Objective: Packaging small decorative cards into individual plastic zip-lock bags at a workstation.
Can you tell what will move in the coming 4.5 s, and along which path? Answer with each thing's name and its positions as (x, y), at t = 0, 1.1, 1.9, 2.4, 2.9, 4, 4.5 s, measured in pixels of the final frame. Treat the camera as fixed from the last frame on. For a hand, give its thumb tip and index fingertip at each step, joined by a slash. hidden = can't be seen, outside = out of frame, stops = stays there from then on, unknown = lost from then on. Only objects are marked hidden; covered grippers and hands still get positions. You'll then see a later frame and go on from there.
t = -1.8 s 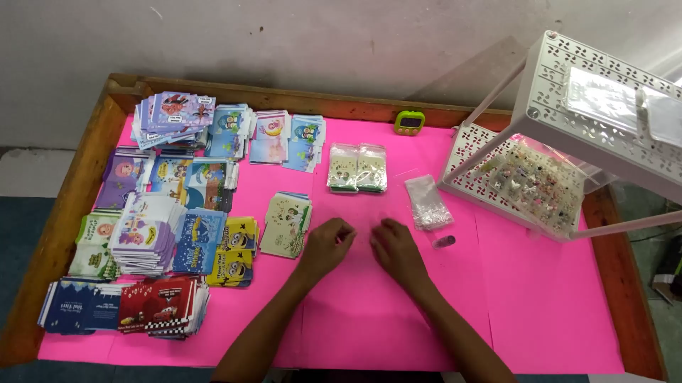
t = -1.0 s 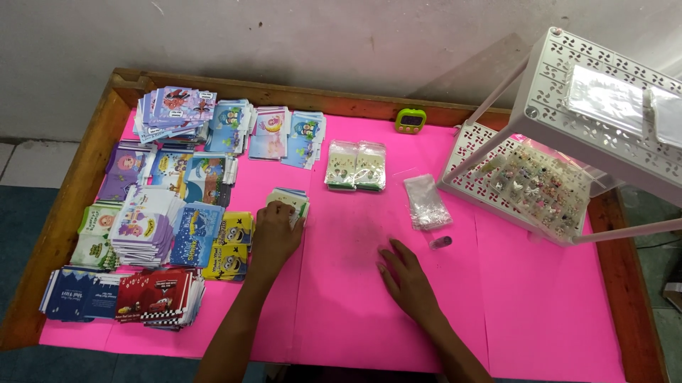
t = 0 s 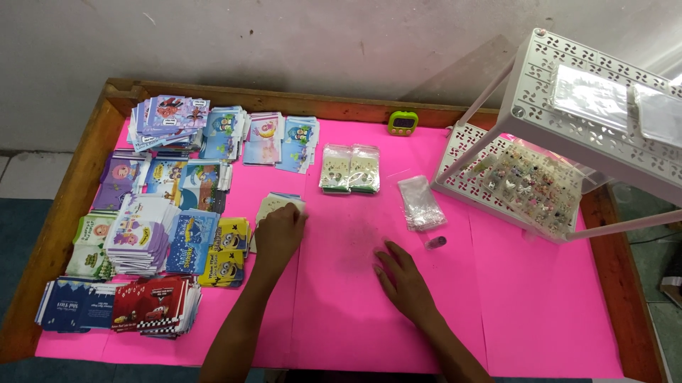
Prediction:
pale green printed card with white back: (277, 220) (356, 240) stops
small purple glue stick: (436, 243) (407, 258) (392, 263) (385, 271) (371, 283) (377, 238) (384, 268)
left hand: (303, 215)/(294, 223) (358, 255)/(369, 244) (358, 257)/(365, 243) stops
right hand: (378, 270)/(377, 251) (400, 256)/(406, 247) (382, 259)/(387, 252) (374, 267)/(379, 262) (358, 279)/(364, 275) (367, 236)/(374, 232) (376, 264)/(382, 262)

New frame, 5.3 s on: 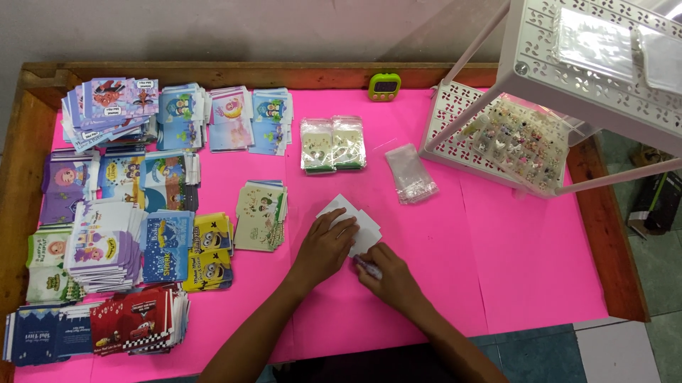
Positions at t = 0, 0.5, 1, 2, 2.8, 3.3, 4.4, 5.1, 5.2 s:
small purple glue stick: (370, 267) (372, 221) (369, 216) (388, 246) (375, 225) (368, 219) (371, 266) (376, 225) (377, 226)
right hand: (358, 266)/(362, 260) (364, 221)/(370, 216) (360, 216)/(367, 210) (379, 245)/(386, 240) (366, 225)/(372, 219) (358, 218)/(365, 213) (359, 264)/(364, 260) (367, 226)/(373, 220) (368, 227)/(374, 222)

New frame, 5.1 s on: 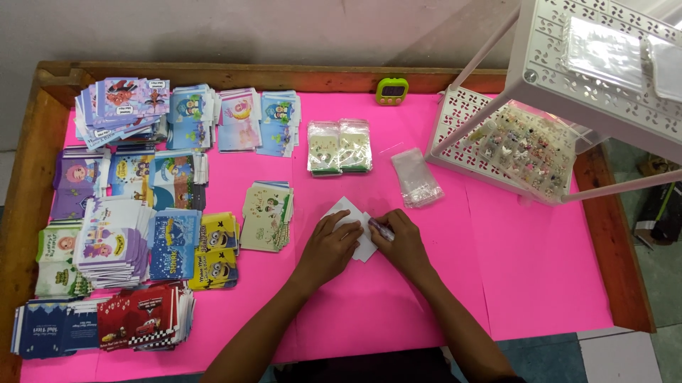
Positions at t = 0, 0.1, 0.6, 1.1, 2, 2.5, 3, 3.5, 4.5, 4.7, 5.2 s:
small purple glue stick: (382, 229) (382, 229) (386, 236) (393, 250) (377, 224) (376, 225) (374, 270) (378, 263) (378, 226) stops
left hand: (356, 240)/(361, 231) (356, 241)/(361, 231) (358, 241)/(360, 219) (358, 241)/(358, 215) (357, 242)/(359, 222) (357, 241)/(357, 219) (357, 241)/(357, 223) stops
right hand: (372, 229)/(378, 224) (373, 230)/(379, 225) (375, 236)/(382, 230) (381, 248)/(389, 242) (366, 223)/(373, 218) (365, 224)/(373, 218) (362, 270)/(367, 263) (368, 261)/(372, 255) (366, 225)/(373, 219) stops

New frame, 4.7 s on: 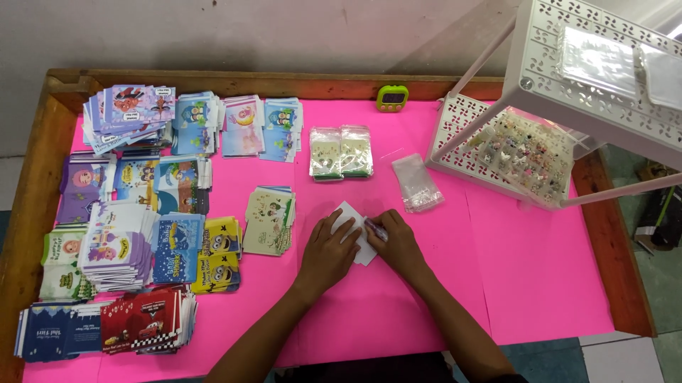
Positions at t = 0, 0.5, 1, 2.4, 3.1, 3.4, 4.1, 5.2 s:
small purple glue stick: (377, 230) (376, 228) (373, 275) (374, 224) (388, 256) (379, 268) (379, 229) (390, 257)
right hand: (368, 230)/(373, 224) (366, 229)/(372, 224) (361, 278)/(365, 269) (364, 224)/(371, 219) (377, 256)/(383, 251) (369, 266)/(374, 261) (367, 230)/(376, 224) (378, 260)/(385, 251)

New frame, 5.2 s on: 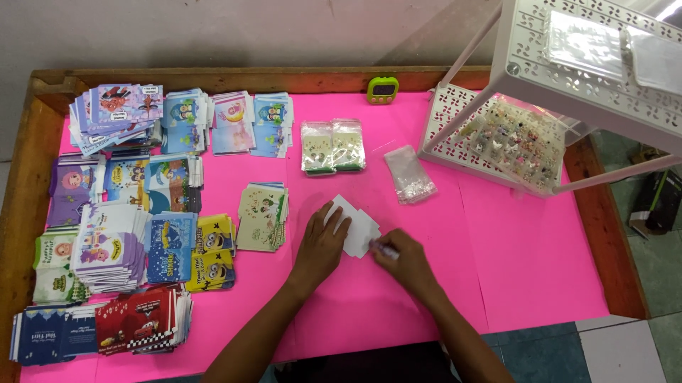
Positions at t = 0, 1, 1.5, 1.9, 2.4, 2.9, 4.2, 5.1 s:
small purple glue stick: (385, 250) (434, 213) stops
left hand: (344, 233)/(347, 219) (354, 245)/(359, 229) (366, 263)/(366, 232) (361, 251)/(366, 232) (357, 250)/(366, 234) (358, 252)/(364, 249) (358, 252)/(364, 249) (350, 257)/(363, 249)
right hand: (372, 253)/(379, 243) (425, 216)/(431, 202) (425, 215)/(450, 204) (381, 246)/(387, 231) (376, 241)/(380, 239) (377, 239)/(382, 235) (377, 243)/(384, 236) (386, 238)/(387, 231)

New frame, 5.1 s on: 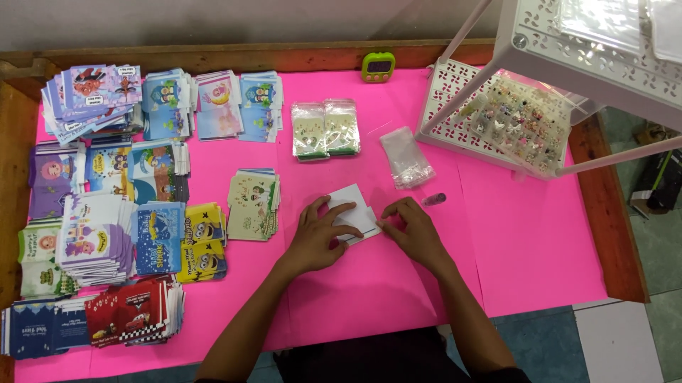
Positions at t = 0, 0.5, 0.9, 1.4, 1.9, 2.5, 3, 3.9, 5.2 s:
pale green printed card with white back: (351, 215) (349, 212) (349, 214) (348, 212) (349, 213) (348, 212) (348, 213) (351, 228) (349, 230)
left hand: (344, 246)/(358, 237) (342, 247)/(357, 233) (340, 246)/(356, 233) (339, 246)/(355, 229) (338, 248)/(354, 220) (340, 248)/(354, 219) (339, 248)/(355, 220) (359, 237)/(356, 224) (350, 224)/(357, 214)
right hand: (381, 226)/(382, 219) (351, 248)/(362, 259) (372, 240)/(382, 250) (356, 244)/(365, 254) (371, 238)/(383, 246) (354, 243)/(366, 251) (371, 237)/(378, 248) (371, 225)/(378, 202) (385, 230)/(370, 210)

